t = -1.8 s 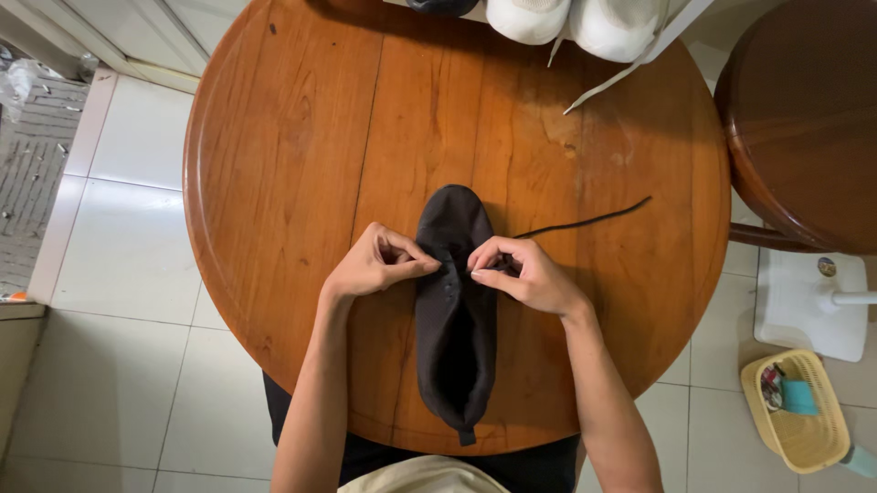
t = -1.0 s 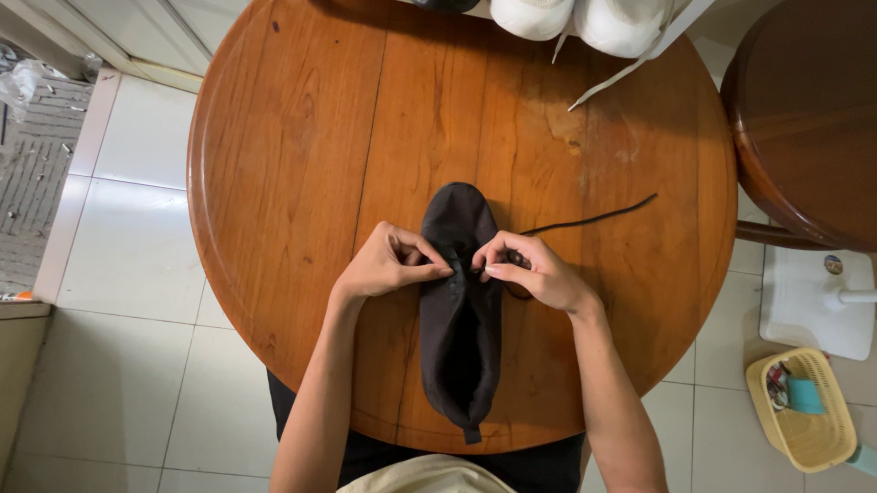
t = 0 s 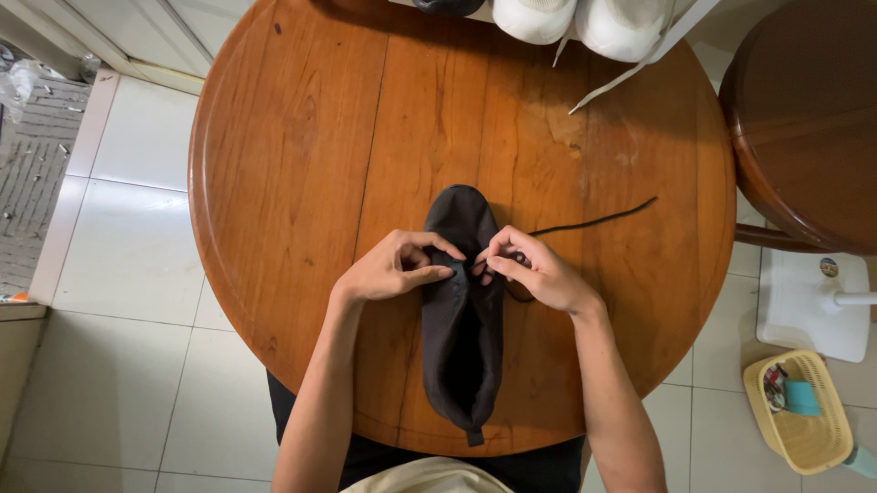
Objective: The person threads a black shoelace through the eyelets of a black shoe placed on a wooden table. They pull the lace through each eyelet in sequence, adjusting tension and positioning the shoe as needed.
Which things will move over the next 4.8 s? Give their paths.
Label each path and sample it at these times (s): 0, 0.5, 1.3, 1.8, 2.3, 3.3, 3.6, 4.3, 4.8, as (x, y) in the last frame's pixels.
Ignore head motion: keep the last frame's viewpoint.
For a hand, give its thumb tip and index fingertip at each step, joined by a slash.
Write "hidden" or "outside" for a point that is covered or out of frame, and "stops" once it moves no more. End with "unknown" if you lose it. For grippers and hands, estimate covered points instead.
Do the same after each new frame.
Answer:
black shoelace: (532, 233) (533, 233) (546, 227) (530, 232) (513, 239) (509, 241) (509, 241) (510, 239) (505, 254)
left hand: (448, 274)/(459, 262) (447, 274)/(452, 262) (436, 260)/(449, 259) (471, 257)/(471, 244) (346, 184)/(358, 169) (465, 288)/(455, 264) (467, 291)/(462, 268) (472, 281)/(469, 274) (469, 276)/(462, 268)
right hand: (491, 260)/(491, 262) (491, 257)/(489, 260) (510, 234)/(508, 239) (479, 253)/(482, 242) (529, 211)/(538, 210) (479, 314)/(493, 302) (480, 300)/(488, 292) (486, 297)/(497, 314) (486, 298)/(488, 306)

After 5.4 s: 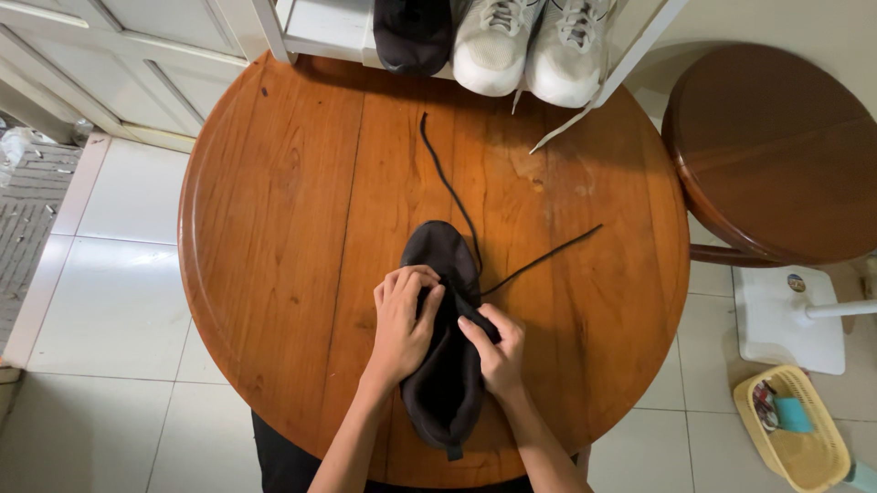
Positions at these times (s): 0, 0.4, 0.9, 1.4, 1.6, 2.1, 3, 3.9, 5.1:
left hand: (440, 290)/(438, 288) (454, 301)/(444, 291) (449, 301)/(446, 295) (441, 292)/(438, 288) (449, 301)/(443, 291) stops

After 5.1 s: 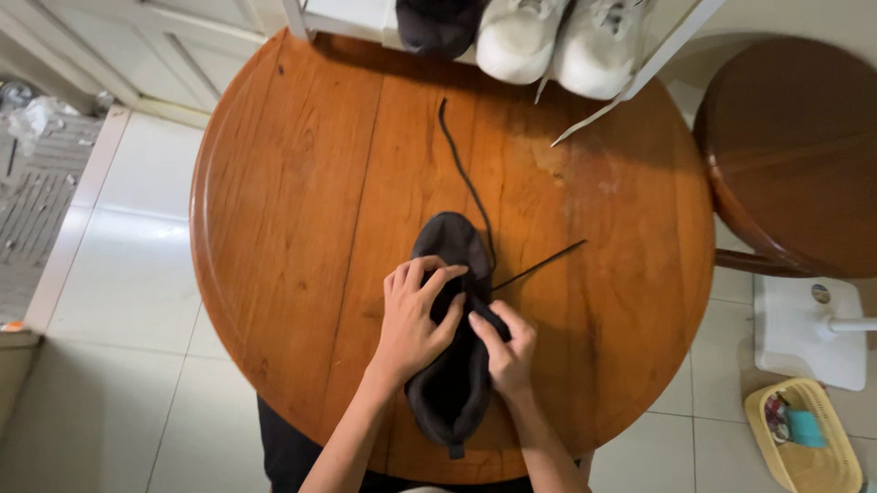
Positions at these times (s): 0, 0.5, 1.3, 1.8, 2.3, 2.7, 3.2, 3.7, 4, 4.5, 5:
left hand: (459, 300)/(462, 269) (462, 300)/(467, 278) (458, 302)/(456, 278) (454, 292)/(453, 283) (462, 299)/(463, 285) (457, 296)/(457, 284) (454, 292)/(453, 284) (462, 299)/(459, 289) (457, 295)/(454, 286) (463, 301)/(460, 290) (454, 298)/(449, 291)

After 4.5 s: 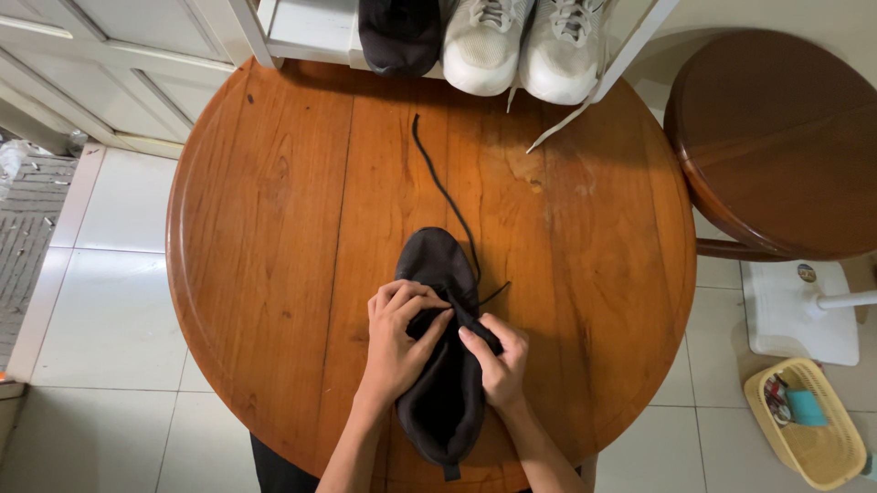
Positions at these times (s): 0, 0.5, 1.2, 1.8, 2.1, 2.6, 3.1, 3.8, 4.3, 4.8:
left hand: (448, 316)/(445, 305) (439, 313)/(433, 307) (426, 307)/(426, 301) (414, 308)/(411, 304) (437, 314)/(430, 297) (450, 316)/(447, 308) (440, 311)/(440, 306) (446, 315)/(441, 303) (437, 307)/(438, 297) (431, 307)/(433, 302)
right hand: (466, 329)/(476, 343) (467, 328)/(477, 342) (469, 327)/(474, 340) (469, 326)/(481, 345) (471, 329)/(476, 340) (470, 332)/(478, 329) (471, 332)/(480, 321) (471, 327)/(484, 335) (470, 325)/(485, 333) (471, 324)/(485, 340)

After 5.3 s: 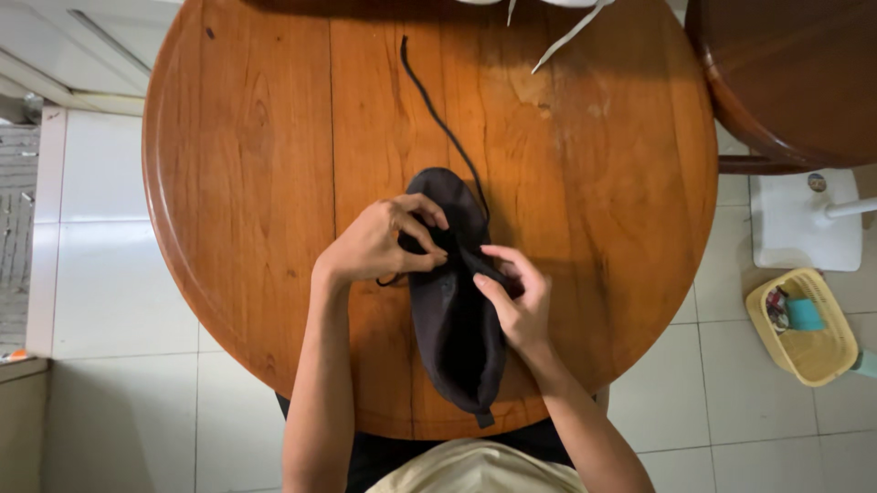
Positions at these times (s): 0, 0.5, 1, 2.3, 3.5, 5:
black shoelace: (488, 218) (486, 216) (489, 218) (470, 177) stops
left hand: (438, 263)/(440, 255) (432, 266)/(436, 257) (419, 253)/(408, 254) (373, 175)/(372, 168) (413, 273)/(414, 253) (408, 255)/(406, 243)
right hand: (480, 275)/(482, 250) (482, 277)/(480, 249) (491, 274)/(482, 261) (447, 243)/(450, 237) (447, 243)/(449, 242) (461, 238)/(457, 235)

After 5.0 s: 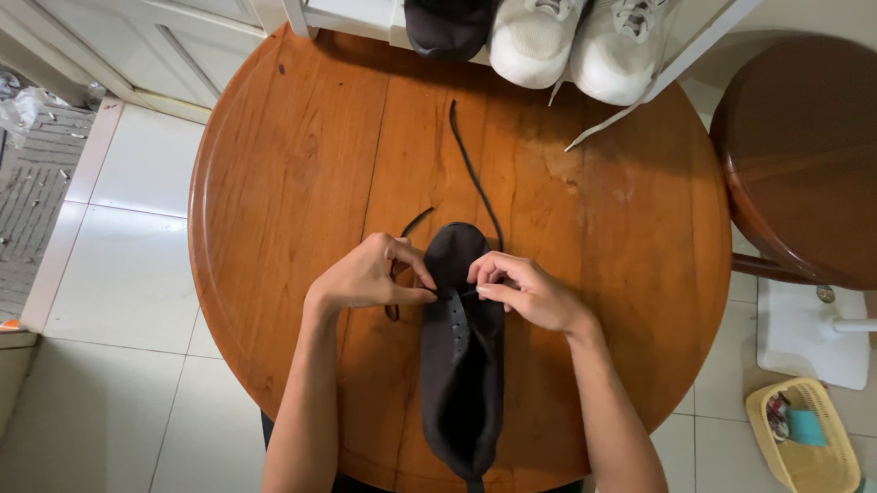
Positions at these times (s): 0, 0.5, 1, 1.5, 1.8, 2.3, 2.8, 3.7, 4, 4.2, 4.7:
left hand: (430, 301)/(429, 288) (438, 300)/(436, 289) (434, 287)/(434, 279) (432, 282)/(432, 273) (432, 280)/(429, 271) (440, 282)/(436, 275) (437, 285)/(434, 276) stops
right hand: (482, 292)/(478, 288) (467, 295)/(469, 290) (488, 288)/(488, 289) (472, 295)/(476, 291) (489, 276)/(486, 277) (470, 300)/(467, 283) (491, 273)/(490, 274) (485, 278)/(483, 278) (495, 259)/(493, 262) (472, 297)/(467, 269) (471, 295)/(475, 289)

